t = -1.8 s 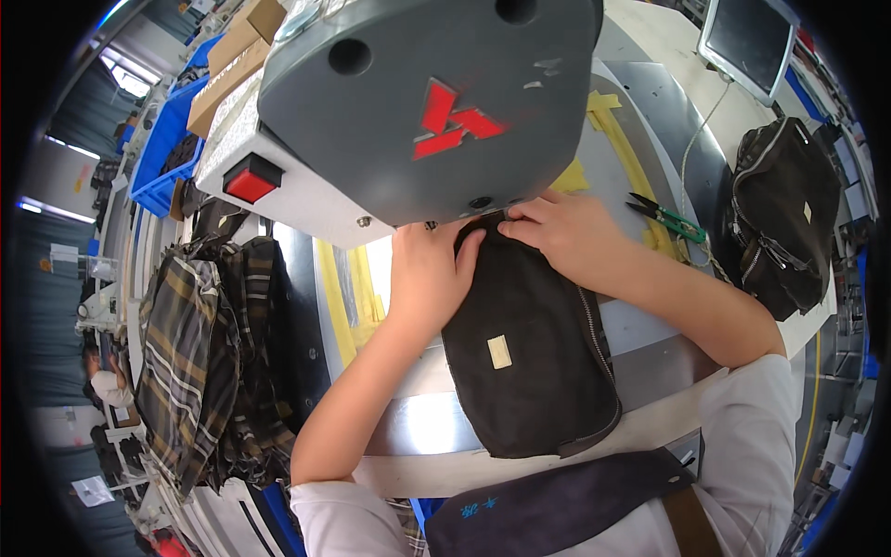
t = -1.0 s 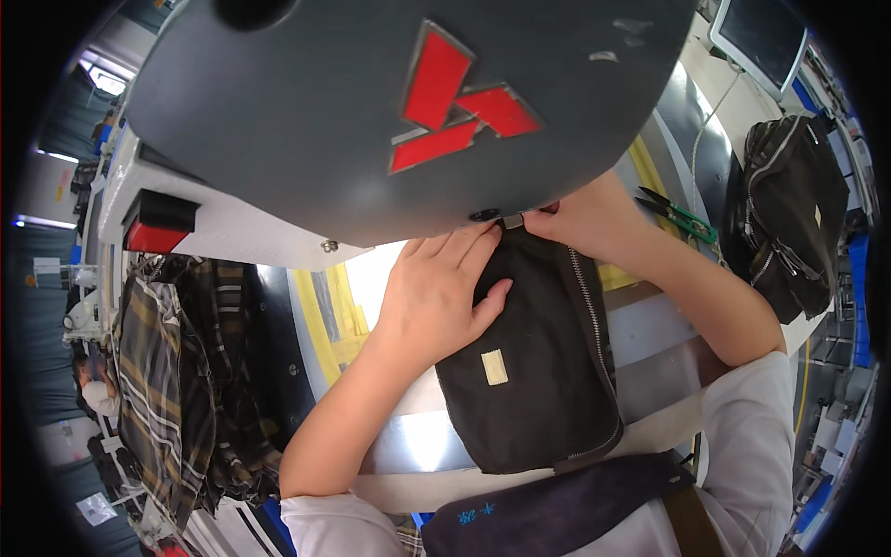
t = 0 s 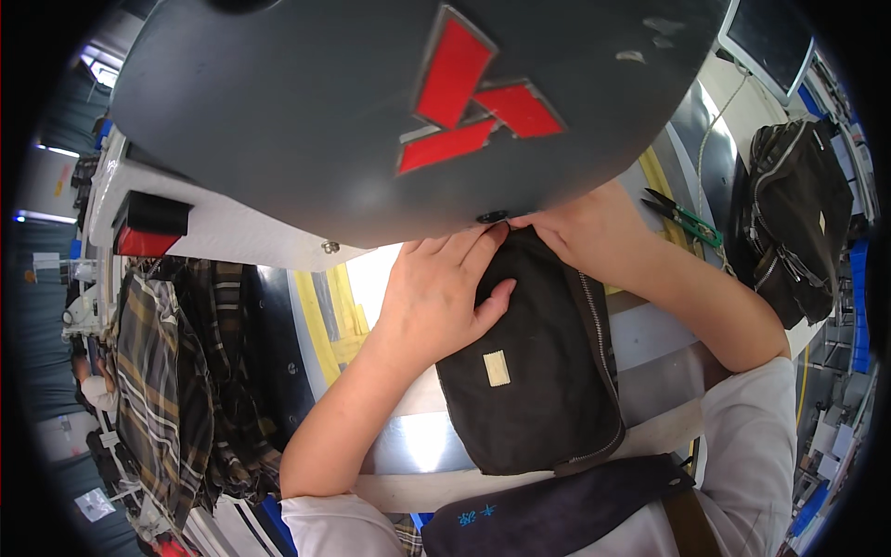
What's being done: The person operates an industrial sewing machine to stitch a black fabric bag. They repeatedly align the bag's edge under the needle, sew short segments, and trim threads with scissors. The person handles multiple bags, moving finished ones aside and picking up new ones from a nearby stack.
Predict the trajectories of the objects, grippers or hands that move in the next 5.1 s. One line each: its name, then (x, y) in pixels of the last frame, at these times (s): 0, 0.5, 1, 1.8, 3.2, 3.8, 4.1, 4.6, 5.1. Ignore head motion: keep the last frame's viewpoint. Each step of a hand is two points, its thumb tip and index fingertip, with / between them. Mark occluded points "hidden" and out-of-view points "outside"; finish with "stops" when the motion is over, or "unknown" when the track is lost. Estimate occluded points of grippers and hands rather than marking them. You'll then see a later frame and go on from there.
left hand: (496, 283)/(500, 232) (496, 283)/(502, 227) (489, 285)/(501, 231) (487, 282)/(496, 230) (484, 266)/(485, 217) (496, 278)/(498, 233) (495, 281)/(494, 237) (493, 275)/(494, 232) (491, 259)/(487, 218)
right hand: (536, 220)/(531, 220) (551, 248)/(528, 221) (549, 253)/(528, 223) (551, 257)/(529, 225) (547, 237)/(529, 212) (556, 254)/(531, 225) (556, 257)/(532, 228) (554, 252)/(529, 223) (549, 234)/(533, 213)

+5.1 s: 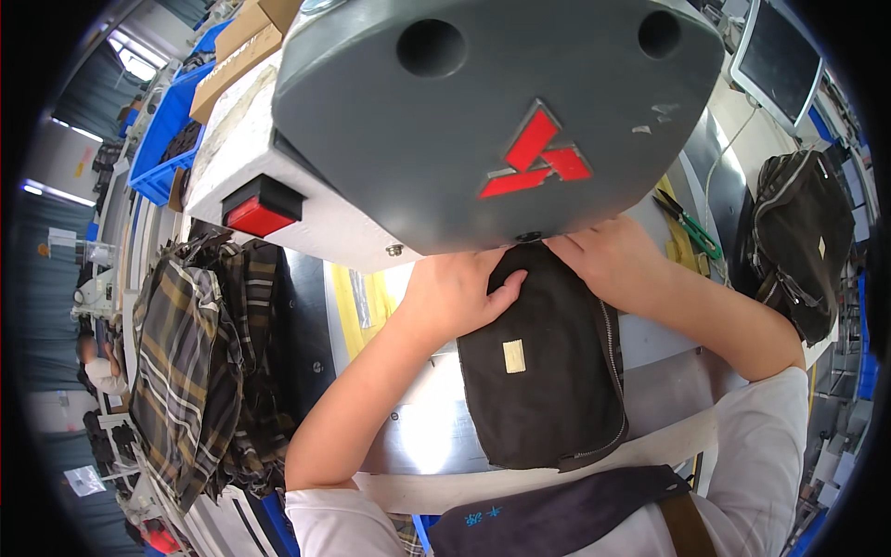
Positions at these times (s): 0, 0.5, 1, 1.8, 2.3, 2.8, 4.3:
black zippered fabric bag: (543, 356) (539, 362) (525, 394) (522, 427) (521, 426) (528, 433) (532, 433)
green-handled thread snips: (689, 227) (689, 227) (689, 227) (630, 267) (569, 282) (637, 237) (637, 237)
left hand: (514, 276)/(513, 238) (512, 279)/(513, 243) (516, 285)/(504, 267) (527, 344)/(529, 330) (533, 345)/(533, 340) (535, 336)/(527, 336) (540, 361)/(534, 343)
right hand: (569, 255)/(555, 235) (568, 258)/(557, 238) (562, 306)/(561, 297) (625, 271)/(630, 257) (567, 291)/(581, 279) (583, 325)/(586, 311) (559, 333)/(555, 326)

